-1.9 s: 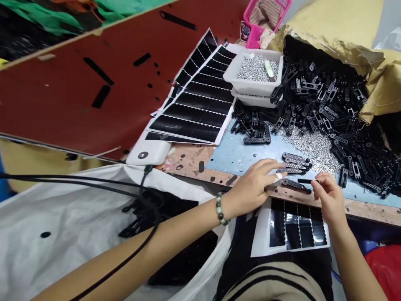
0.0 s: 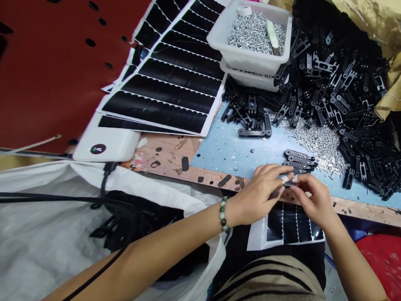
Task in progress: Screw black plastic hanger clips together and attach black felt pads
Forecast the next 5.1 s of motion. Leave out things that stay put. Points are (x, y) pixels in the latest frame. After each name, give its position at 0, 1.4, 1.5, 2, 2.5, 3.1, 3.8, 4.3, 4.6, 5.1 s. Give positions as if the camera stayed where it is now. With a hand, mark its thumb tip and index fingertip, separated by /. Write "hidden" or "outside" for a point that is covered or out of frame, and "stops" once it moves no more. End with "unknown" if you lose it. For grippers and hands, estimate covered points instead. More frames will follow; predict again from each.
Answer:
bunch of black plastic hanger clips: (300, 161) (300, 161) (300, 161) (300, 161) (296, 162) (291, 159) (295, 164) (297, 165) (297, 161) (293, 163)
black plastic hanger clip: (291, 183) (300, 184) stops
strip of black felt pads: (276, 193) (276, 186) (278, 186) (279, 186) (282, 182) (282, 180) (282, 178) (286, 178) (284, 175) (279, 171)
left hand: (280, 187)/(293, 182) (273, 181)/(288, 170) (275, 182)/(288, 170) (274, 183)/(289, 170) (278, 181)/(291, 167) (279, 172)/(296, 153) (278, 177)/(292, 163) (282, 175)/(296, 161) (281, 174)/(296, 164) (279, 166)/(291, 156)
right hand: (297, 188)/(295, 183) (302, 160)/(301, 161) (300, 161)/(299, 162) (300, 160)/(299, 162) (299, 162)/(304, 156) (288, 173)/(289, 166) (302, 156)/(305, 163) (300, 157)/(309, 163) (293, 166)/(293, 154) (302, 147)/(299, 151)

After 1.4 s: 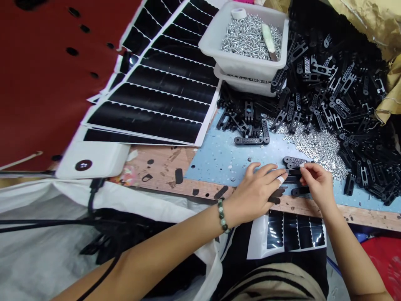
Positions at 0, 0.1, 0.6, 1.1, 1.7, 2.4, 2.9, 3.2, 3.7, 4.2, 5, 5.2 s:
strip of black felt pads: (276, 196) (278, 196) (279, 196) (282, 191) (282, 190) (282, 188) (287, 187) (284, 184) (279, 180) (281, 179) (282, 178) hidden
left hand: (274, 191)/(288, 178) (275, 192)/(289, 178) (274, 193)/(289, 179) (278, 191)/(291, 176) (279, 182)/(297, 161) (278, 186)/(293, 171) (282, 184)/(297, 169) (281, 184)/(297, 173) (279, 174)/(291, 163) (279, 174)/(291, 164) (278, 171)/(293, 161) (287, 172)/(295, 157)
right hand: (303, 168)/(302, 169) (301, 168)/(299, 169) (301, 168)/(300, 169) (299, 169)/(304, 162) (289, 184)/(289, 176) (302, 163)/(305, 170) (300, 164)/(310, 170) (294, 176)/(294, 163) (302, 154)/(300, 157) (300, 154)/(297, 158) (297, 155)/(297, 158) (304, 155)/(310, 150)

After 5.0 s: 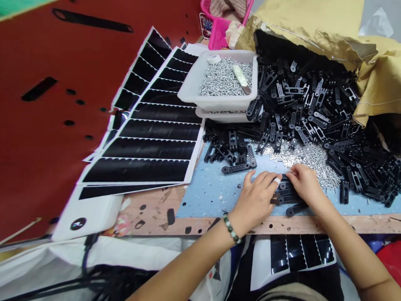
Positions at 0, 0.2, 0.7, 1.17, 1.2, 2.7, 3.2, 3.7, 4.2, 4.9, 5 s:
bunch of black plastic hanger clips: (286, 188) (289, 188) (294, 189) (297, 193) (298, 192) (299, 190) (280, 196) (287, 193) (291, 188) (284, 185) (284, 185)
strip of black felt pads: (275, 200) hidden hidden hidden hidden (280, 190) (251, 191) (266, 203) (279, 215) (280, 241) (282, 240)
left hand: (270, 194)/(284, 180) (279, 192)/(285, 176) (293, 205)/(296, 177) (295, 205)/(297, 178) (296, 205)/(297, 178) (302, 208)/(302, 191) (279, 193)/(271, 181) (286, 212)/(291, 173) (287, 211)/(288, 181) (283, 235)/(294, 211) (285, 235)/(296, 210)
right hand: (287, 173)/(289, 175) (293, 172)/(299, 165) (300, 200)/(295, 184) (311, 199)/(303, 190) (315, 197)/(307, 187) (331, 200)/(322, 180) (296, 175)/(292, 181) (287, 202)/(278, 199) (311, 199)/(311, 199) (299, 200)/(298, 202) (300, 199)/(300, 197)

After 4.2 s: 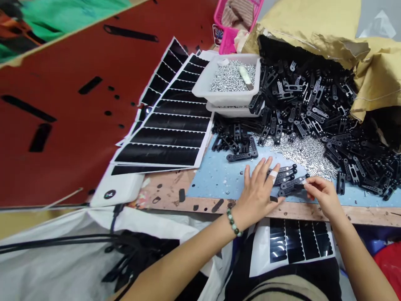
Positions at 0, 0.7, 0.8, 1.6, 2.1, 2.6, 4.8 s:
strip of black felt pads: (274, 199) (274, 223) (276, 223) hidden hidden hidden hidden
left hand: (282, 198)/(282, 168) (277, 218)/(289, 197) (279, 219)/(290, 196) (283, 209)/(287, 188) (288, 206)/(291, 188) (285, 209)/(288, 203) (336, 228)/(331, 239)
right hand: (304, 185)/(305, 187) (294, 188)/(293, 190) (295, 188)/(295, 186) (300, 180)/(303, 182) (295, 179)/(299, 182) (308, 195)/(302, 192) (351, 218)/(343, 219)

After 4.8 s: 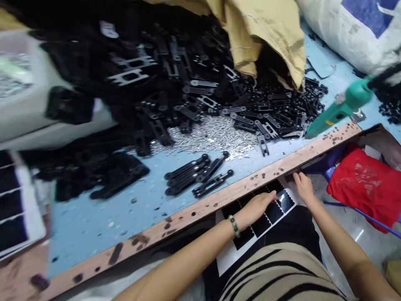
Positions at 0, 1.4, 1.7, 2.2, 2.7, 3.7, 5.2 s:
bunch of black plastic hanger clips: (189, 174) (189, 174) (189, 174) (175, 183) (188, 183) (187, 182) (201, 184)
left hand: (275, 191)/(280, 200) (151, 231)/(163, 209) (155, 227)/(165, 204) (124, 225)/(156, 212) (151, 221)/(164, 200) (151, 210)/(148, 186) (202, 199)/(174, 170)
right hand: (291, 173)/(289, 177) (167, 189)/(180, 186) (175, 189)/(184, 186) (154, 215)/(156, 209) (168, 180)/(180, 179) (165, 171)/(178, 171) (204, 184)/(196, 176)

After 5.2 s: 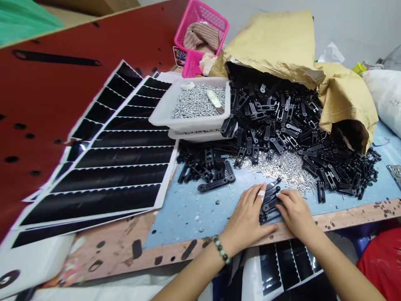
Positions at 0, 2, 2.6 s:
black plastic clip piece: hidden (300, 190) (283, 198)
right hand: (280, 205)/(275, 196) (304, 196)/(301, 189) (341, 153)/(336, 150)

